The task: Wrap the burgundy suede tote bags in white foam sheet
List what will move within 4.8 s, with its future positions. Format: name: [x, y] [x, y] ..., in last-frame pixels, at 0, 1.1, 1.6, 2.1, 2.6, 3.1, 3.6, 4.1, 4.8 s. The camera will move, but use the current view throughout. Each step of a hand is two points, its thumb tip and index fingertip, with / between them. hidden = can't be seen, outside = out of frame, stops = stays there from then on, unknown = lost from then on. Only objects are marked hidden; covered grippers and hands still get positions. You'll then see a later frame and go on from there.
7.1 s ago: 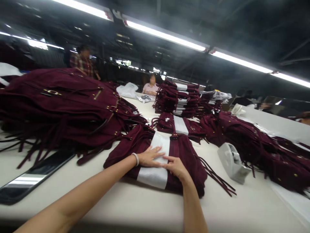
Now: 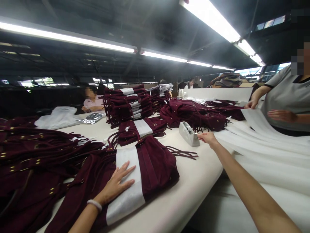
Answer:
piece of clear tape: hidden [196, 141] [130, 186] [135, 186] [136, 186] [134, 191] stops
right hand: [195, 135]/[198, 138] [193, 139]/[194, 144] [125, 183]/[130, 186] [134, 183]/[133, 184] [137, 185]/[136, 184] [139, 198]/[140, 200] [141, 183]/[137, 176] [192, 130]/[195, 134] [195, 133]/[198, 136]

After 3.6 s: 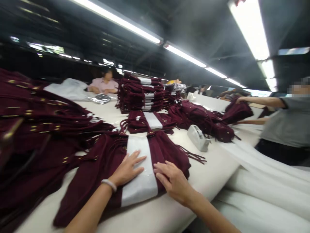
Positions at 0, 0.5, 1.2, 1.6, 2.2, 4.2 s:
piece of clear tape: hidden hidden [209, 139] [208, 149] [141, 164] hidden
left hand: [143, 168]/[145, 157] [139, 166]/[142, 156] [139, 166]/[143, 156] [142, 164]/[144, 155] [136, 164]/[144, 156] [141, 164]/[143, 155]
right hand: [159, 172]/[153, 164] [204, 134]/[206, 139] [208, 137]/[210, 141] [211, 148]/[210, 151] [140, 164]/[142, 167] [134, 189]/[142, 191]

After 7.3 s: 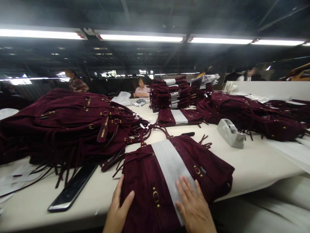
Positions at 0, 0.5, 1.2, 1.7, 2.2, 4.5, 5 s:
burgundy suede tote bag with white foam band: [172, 178] [173, 175] [150, 183] [161, 174] [162, 167] [174, 171] [173, 171]
right hand: [180, 200]/[180, 181] [157, 142]/[157, 138] [157, 144]/[158, 151] [158, 139]/[162, 136] [165, 144]/[165, 136] unknown

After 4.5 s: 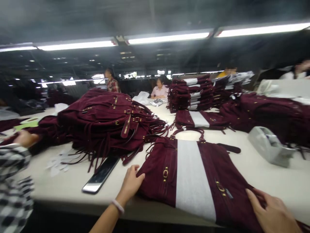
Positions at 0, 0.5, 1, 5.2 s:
burgundy suede tote bag with white foam band: [193, 178] [189, 177] [201, 116] [201, 116]
burgundy suede tote bag: [104, 109] [104, 109] [104, 109] [205, 192]

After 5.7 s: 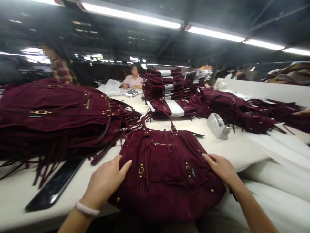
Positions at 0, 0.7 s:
left hand: [129, 161]/[123, 166] [132, 151]/[126, 152]
right hand: [204, 156]/[205, 159] [193, 149]/[199, 155]

